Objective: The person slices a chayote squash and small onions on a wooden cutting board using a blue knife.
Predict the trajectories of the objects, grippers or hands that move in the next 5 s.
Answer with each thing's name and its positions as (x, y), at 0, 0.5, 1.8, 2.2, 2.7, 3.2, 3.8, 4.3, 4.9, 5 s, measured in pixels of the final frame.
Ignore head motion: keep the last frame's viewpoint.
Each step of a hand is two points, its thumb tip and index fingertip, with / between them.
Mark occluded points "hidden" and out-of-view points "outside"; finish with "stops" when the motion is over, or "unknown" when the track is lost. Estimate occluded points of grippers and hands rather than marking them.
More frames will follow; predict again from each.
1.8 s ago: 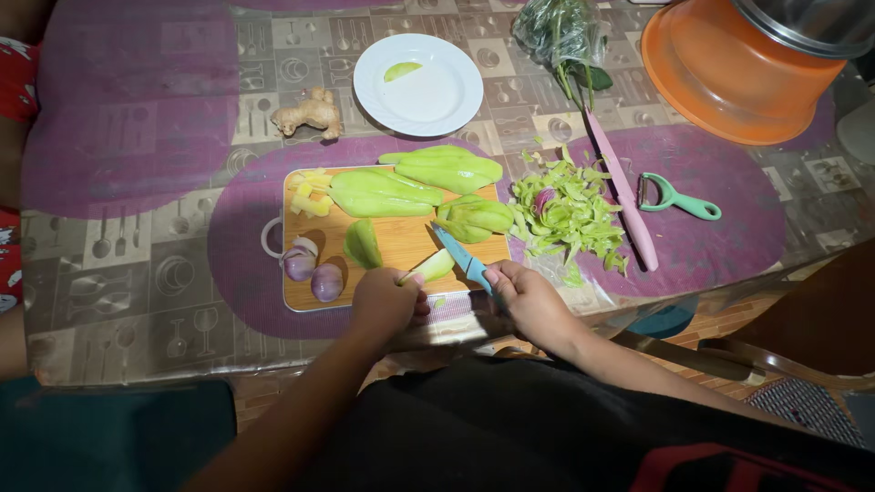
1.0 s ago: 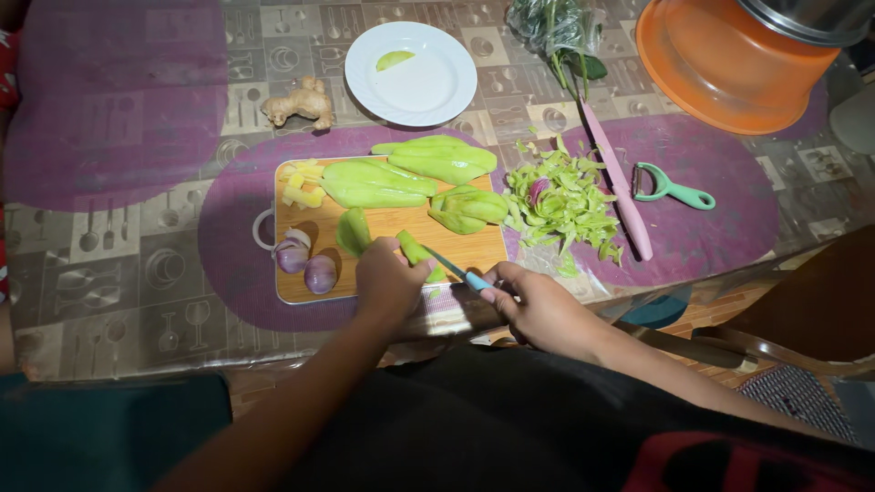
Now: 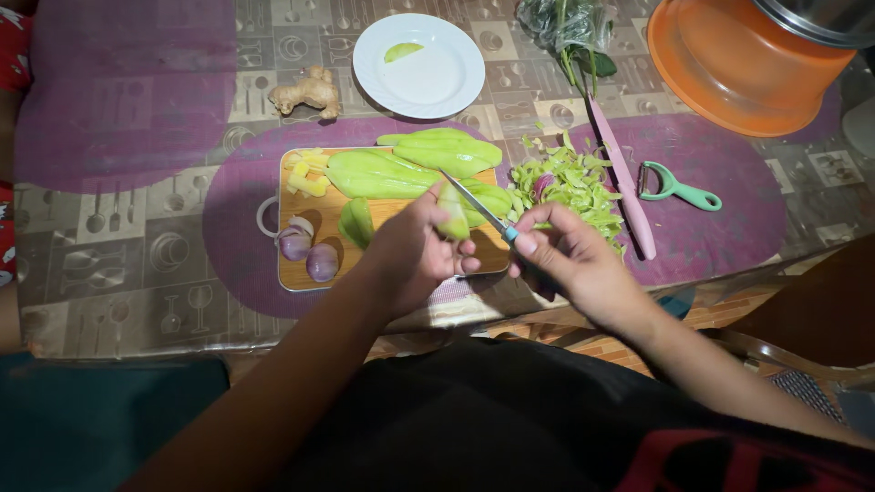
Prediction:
blue paring knife: (509, 234) (568, 206) (480, 270) (469, 270) (444, 255) (454, 262) (459, 260) (479, 272) (478, 220) (463, 222)
pale green chayote wedge: (453, 215) (515, 140) (419, 241) (419, 234) (421, 233) (420, 235) (427, 236) (428, 239) (428, 237) (421, 233)
left hand: (443, 213)/(459, 183) (480, 136)/(516, 113) (421, 243)/(406, 246) (419, 245)/(403, 223) (423, 244)/(411, 239) (427, 243)/(414, 249) (428, 242)/(410, 218) (426, 244)/(415, 224) (441, 268)/(417, 236) (426, 264)/(413, 236)
right hand: (524, 241)/(519, 237) (579, 222)/(559, 194) (489, 271)/(472, 259) (480, 280)/(458, 264) (484, 281)/(457, 258) (489, 298)/(465, 270) (484, 289)/(468, 270) (488, 281)/(462, 262) (504, 223)/(492, 218) (488, 226)/(473, 220)

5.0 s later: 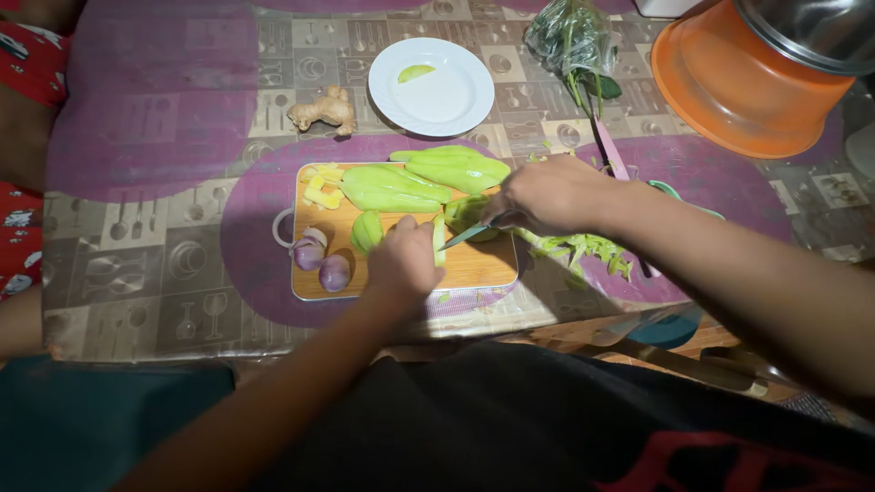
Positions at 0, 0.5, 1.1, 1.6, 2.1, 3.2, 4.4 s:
blue paring knife: (479, 228) (457, 231) (449, 244) (468, 259) (472, 271) (540, 206) (629, 186)
pale green chayote wedge: (437, 239) (431, 256) (432, 257) (428, 261) (433, 258) (513, 202) (503, 221)
left hand: (441, 269)/(430, 242) (399, 248)/(427, 238) (418, 249)/(415, 252) (423, 246)/(410, 247) (423, 243)/(413, 247) (513, 240)/(499, 203) (468, 230)/(468, 220)
right hand: (503, 232)/(488, 227) (476, 230)/(464, 225) (470, 244)/(457, 235) (484, 266)/(476, 254) (475, 279)/(464, 278) (508, 203)/(517, 203) (614, 204)/(625, 182)

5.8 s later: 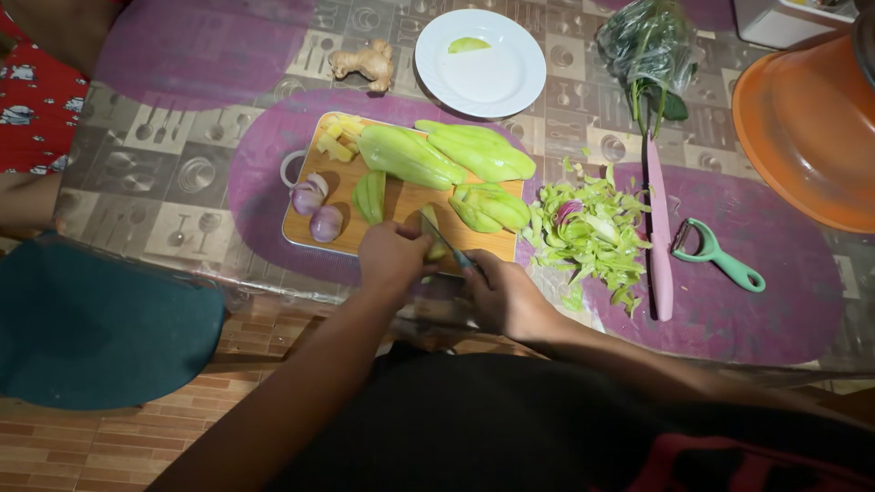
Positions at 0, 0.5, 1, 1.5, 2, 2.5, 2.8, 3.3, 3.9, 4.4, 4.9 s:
blue paring knife: (462, 260) (459, 263) (510, 233) (589, 235) (595, 238) (536, 226) (506, 235) (515, 232) (566, 194) (667, 201) (721, 192)
pale green chayote wedge: (432, 234) (434, 235) (448, 212) (475, 48) (488, 25) (468, 47) stops
green chayote wedge: (364, 197) (364, 197) (364, 197) (364, 197) (364, 197) (364, 197) (379, 191) (408, 179) (452, 162) (596, 149) (641, 154)
left hand: (432, 235)/(421, 238) (434, 241)/(421, 241) (443, 227)/(436, 219) (454, 44)/(460, 26) (481, 38)/(466, 19) (380, 179)/(360, 179) (404, 205)/(369, 174) (399, 192)/(379, 185) (450, 119)/(482, 131) (601, 108)/(627, 128) (651, 132)/(674, 146)
right hand: (464, 271)/(464, 270) (463, 277)/(466, 283) (511, 247)/(498, 242) (587, 254)/(580, 233) (590, 252)/(587, 235) (540, 242)/(525, 228) (513, 254)/(500, 235) (521, 247)/(507, 239) (568, 209)/(561, 188) (685, 214)/(665, 201) (725, 211)/(726, 194)

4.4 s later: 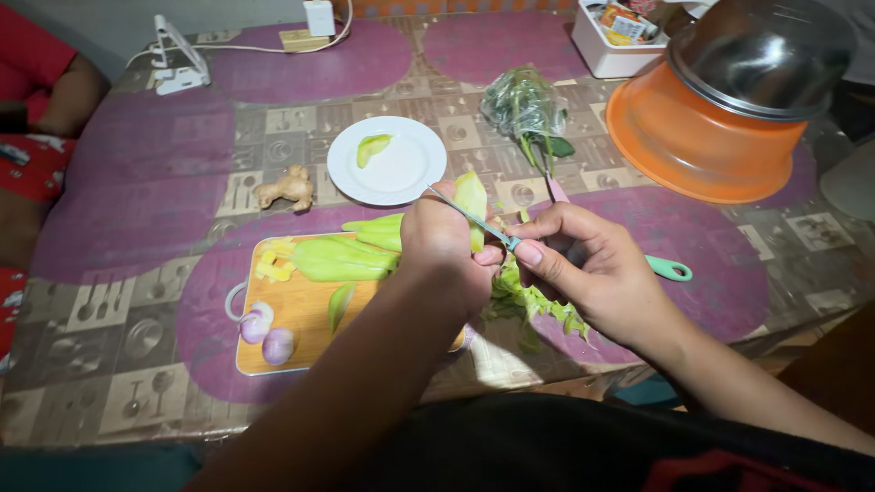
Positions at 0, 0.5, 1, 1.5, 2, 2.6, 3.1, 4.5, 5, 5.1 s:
blue paring knife: (509, 242) (545, 223) (531, 250) (555, 243) (552, 257) (540, 236) (567, 255) (529, 240) (519, 321) (503, 319)
green chayote wedge: (472, 208) (508, 202) (519, 240) (508, 253) (510, 233) (523, 242) (515, 253) (513, 244) (458, 303) (433, 321)
left hand: (449, 182)/(471, 192) (493, 189)/(511, 195) (509, 229)/(528, 228) (493, 227)/(512, 242) (501, 227)/(505, 210) (507, 229)/(524, 227) (507, 237)/(524, 234) (502, 239)/(515, 233) (454, 291)/(465, 304) (423, 293)/(438, 303)
right hand: (522, 249)/(510, 241) (552, 237)/(551, 223) (536, 264)/(520, 214) (558, 230)/(551, 260) (551, 232)/(539, 210) (543, 245)/(530, 207) (572, 229)/(543, 219) (536, 252)/(524, 210) (502, 294)/(497, 299) (488, 315)/(484, 307)

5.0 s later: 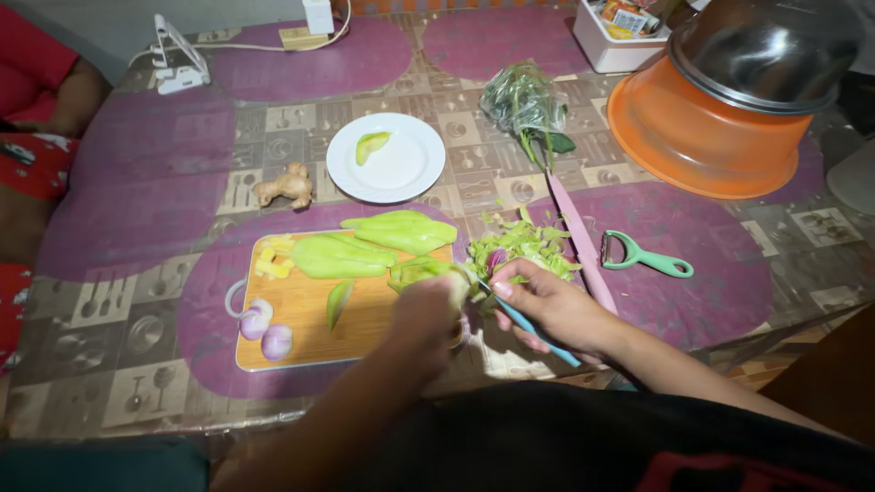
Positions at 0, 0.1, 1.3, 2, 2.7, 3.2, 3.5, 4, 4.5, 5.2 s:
blue paring knife: (517, 316) (500, 314) (421, 313) (504, 308) (578, 282) (587, 258) (554, 247) (530, 224) (560, 213) (565, 230)
green chayote wedge: (457, 298) (431, 316) (366, 315) (356, 139) (374, 153) stops
thin green chayote wedge: (338, 302) (338, 302) (338, 302) (338, 302) (338, 302) (330, 285) (355, 283) (491, 191) (523, 194) (540, 215)
left hand: (453, 286)/(464, 298) (422, 287)/(437, 297) (367, 303)/(361, 303) (334, 135)/(342, 134) (535, 270)/(554, 249) (333, 294)/(299, 283) (356, 291)/(341, 294) (480, 208)/(493, 196) (508, 205)/(539, 197) (527, 219)/(555, 217)
right hand: (500, 288)/(495, 294) (485, 310)/(482, 302) (434, 321)/(427, 314) (502, 317)/(495, 303) (576, 266)/(575, 283) (590, 261)/(590, 269) (554, 244)/(554, 254) (546, 239)/(541, 227) (569, 232)/(575, 217) (573, 245)/(580, 221)

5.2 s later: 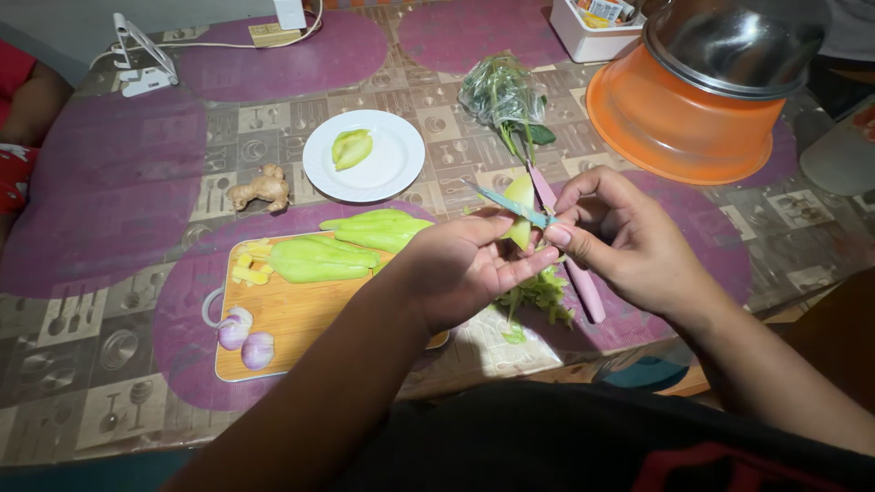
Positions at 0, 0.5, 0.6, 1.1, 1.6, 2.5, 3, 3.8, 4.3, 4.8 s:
blue paring knife: (544, 221) (550, 214) (548, 209) (538, 222) (534, 224) (542, 270) (530, 271) (490, 275) (511, 261) (514, 206)
thin green chayote wedge: (520, 208) (517, 199) (518, 195) (522, 226) (519, 233) (394, 184) (357, 170) stops
green chayote wedge: (414, 277) (414, 277) (414, 277) (414, 277) (414, 277) (414, 277) (430, 269) (387, 297) (413, 265) (449, 223)
thick green chayote chunk: (394, 289) (394, 289) (394, 289) (394, 289) (394, 289) (394, 289) (379, 296) (342, 314) (300, 336) (300, 336)
left hand: (506, 212)/(535, 209) (505, 221)/(526, 222) (509, 214)/(528, 219) (526, 229)/(533, 225) (515, 229)/(527, 236) (384, 204)/(388, 175) (428, 289)/(429, 253) (349, 320)/(350, 290) (400, 304)/(411, 281) (432, 187)/(476, 189)
right hand: (552, 236)/(558, 212) (550, 234)/(540, 172) (554, 225)/(539, 171) (545, 239)/(520, 183) (548, 226)/(517, 209) (542, 260)/(536, 231) (529, 266)/(523, 246) (482, 288)/(480, 256) (505, 273)/(504, 246) (527, 224)/(519, 175)

